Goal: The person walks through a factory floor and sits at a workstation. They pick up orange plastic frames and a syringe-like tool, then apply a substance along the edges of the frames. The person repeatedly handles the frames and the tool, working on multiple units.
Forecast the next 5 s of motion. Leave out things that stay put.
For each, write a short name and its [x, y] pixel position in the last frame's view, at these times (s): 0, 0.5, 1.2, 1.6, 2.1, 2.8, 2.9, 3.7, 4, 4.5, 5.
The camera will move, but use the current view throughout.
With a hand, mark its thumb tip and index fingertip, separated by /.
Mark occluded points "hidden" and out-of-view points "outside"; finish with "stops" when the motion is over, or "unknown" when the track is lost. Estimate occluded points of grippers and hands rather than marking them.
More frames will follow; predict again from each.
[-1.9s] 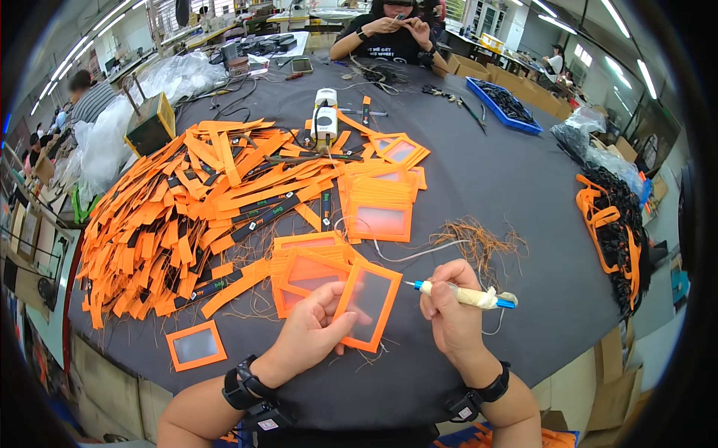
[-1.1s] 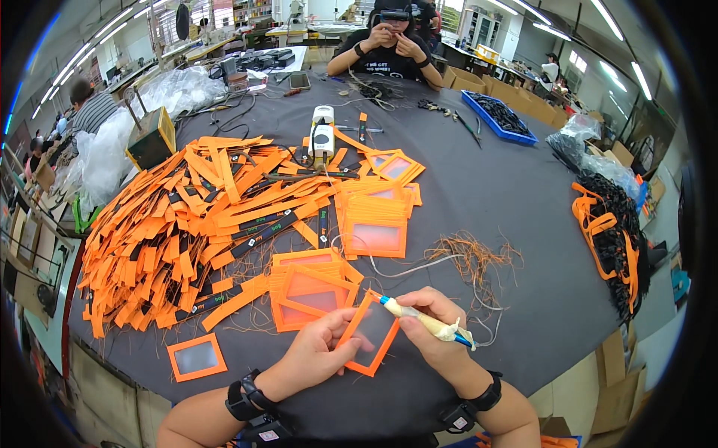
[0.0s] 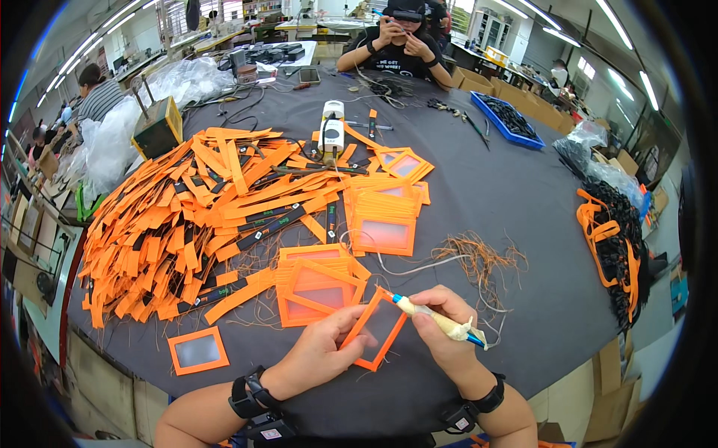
blue pen-like tool wrapped in cream tape: [438, 319] [438, 318] [437, 319] [478, 290] [458, 298] [413, 357] [412, 356] [411, 356] [410, 357] [433, 350] [463, 300]
orange frame with clear window: [374, 329] [373, 330] [381, 341] [381, 334] [388, 315] [397, 330] [396, 329] [394, 328] [395, 328] [393, 325] [388, 304]
left hand: [369, 339]/[375, 306] [367, 339]/[374, 306] [369, 348]/[384, 326] [363, 341]/[374, 327] [357, 319]/[365, 304] [367, 333]/[376, 318] [366, 333]/[375, 318] [366, 334]/[376, 320] [366, 334]/[377, 321] [364, 329]/[374, 316] [344, 307]/[363, 305]
right hand: [413, 316]/[413, 301] [415, 314]/[415, 301] [408, 314]/[418, 296] [451, 284]/[456, 270] [426, 303]/[443, 279] [393, 346]/[390, 322] [392, 346]/[390, 321] [390, 345]/[388, 322] [390, 346]/[385, 324] [406, 337]/[411, 314] [428, 299]/[441, 275]

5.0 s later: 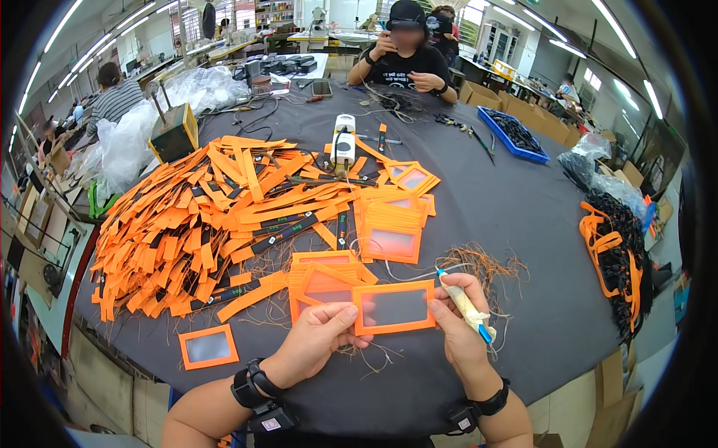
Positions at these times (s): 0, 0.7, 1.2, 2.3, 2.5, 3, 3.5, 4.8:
blue pen-like tool wrapped in cream tape: [464, 305] [441, 332] [437, 333] [443, 329] [487, 306] [439, 343] [437, 336] [473, 307]
orange frame with clear window: [394, 307] [387, 296] [389, 298] [392, 299] [395, 298] [387, 293] [390, 297] [399, 307]
left hand: [352, 308]/[370, 308] [355, 312]/[365, 313] [358, 313]/[369, 314] [360, 315]/[370, 315] [362, 317]/[371, 317] [354, 312]/[366, 311] [357, 315]/[369, 313] [356, 314]/[356, 281]
right hand: [431, 302]/[444, 280] [414, 332]/[404, 331] [408, 332]/[401, 330] [420, 325]/[409, 319] [481, 293]/[463, 276] [418, 338]/[403, 326] [415, 328]/[407, 325] [437, 309]/[459, 279]

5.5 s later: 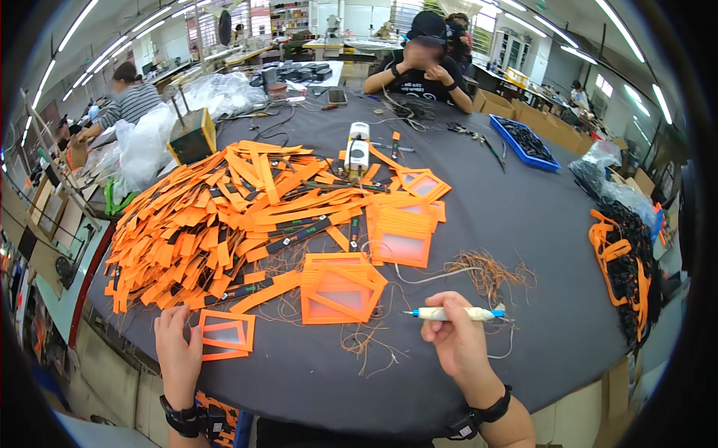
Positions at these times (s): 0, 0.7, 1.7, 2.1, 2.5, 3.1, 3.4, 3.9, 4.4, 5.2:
blue pen-like tool wrapped in cream tape: [457, 314] [459, 308] [476, 326] [439, 344] stops
orange frame with clear window: [346, 292] [343, 289] [394, 341] [398, 335] [397, 337] [396, 337] [396, 337] [401, 346] [395, 356] [398, 360]
left hand: [195, 329]/[188, 308] [322, 292]/[318, 258] [363, 325]/[368, 328] [366, 322]/[375, 329] [367, 325]/[376, 331] [367, 326]/[378, 331] [367, 326]/[377, 331] [376, 337]/[380, 335] [360, 321]/[357, 322] [367, 333]/[362, 332]
right hand: [449, 300]/[432, 301] [459, 292]/[438, 299] [453, 311]/[457, 305] [414, 332]/[418, 325] [409, 331]/[411, 328] [406, 330]/[409, 327] [410, 329]/[412, 326] [408, 323]/[412, 306] [404, 328]/[407, 319] [406, 326]/[408, 320]

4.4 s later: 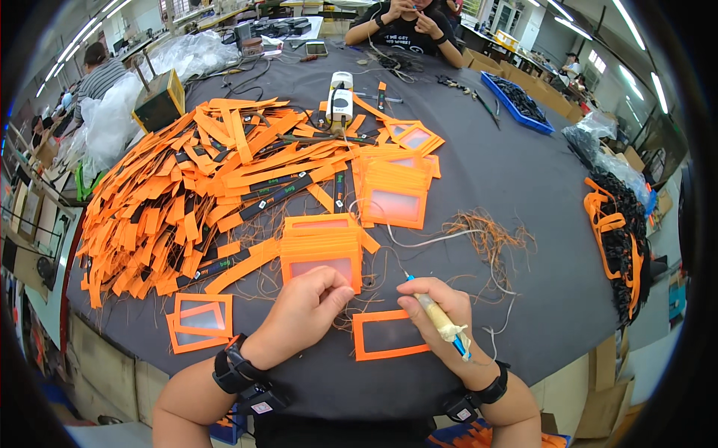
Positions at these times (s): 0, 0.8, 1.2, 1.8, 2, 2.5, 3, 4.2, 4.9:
blue pen-like tool wrapped in cream tape: [438, 317] [441, 312] [445, 309] [428, 328] [429, 324] [469, 290] [427, 303] [419, 311] [446, 290]
left hand: [350, 295]/[346, 297] [359, 310]/[353, 308] [359, 314]/[356, 308] [369, 323]/[366, 321] [360, 323]/[363, 320] [347, 324]/[360, 301] [343, 322]/[338, 316] unknown
right hand: [401, 303]/[404, 291] [403, 299]/[405, 292] [408, 296]/[410, 288] [395, 307]/[400, 295] [395, 306]/[401, 292] [437, 282]/[423, 277] [390, 301]/[394, 302] [377, 313]/[386, 312] [425, 278]/[417, 281]

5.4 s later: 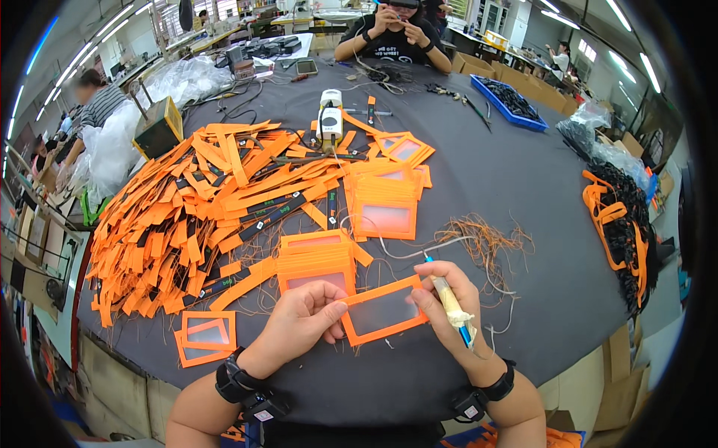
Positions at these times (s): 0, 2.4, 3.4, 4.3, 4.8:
blue pen-like tool wrapped in cream tape: [450, 301] [416, 336] [439, 300] stops
orange frame with clear window: [384, 310] [376, 330] [370, 353] stops
left hand: [346, 305]/[346, 305] [361, 326]/[369, 322] [371, 331]/[371, 336] stops
right hand: [416, 292]/[420, 270] [385, 329]/[388, 306] [413, 294]/[407, 297] stops

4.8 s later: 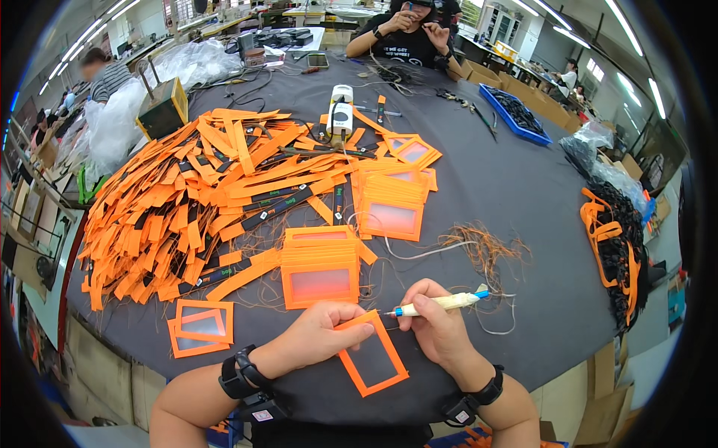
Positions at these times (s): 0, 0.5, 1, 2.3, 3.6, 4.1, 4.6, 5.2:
blue pen-like tool wrapped in cream tape: [441, 304] [451, 297] [461, 291] [455, 290] [447, 307] stops
orange frame with clear window: [370, 353] [367, 336] [364, 319] [362, 315] [364, 277] stops

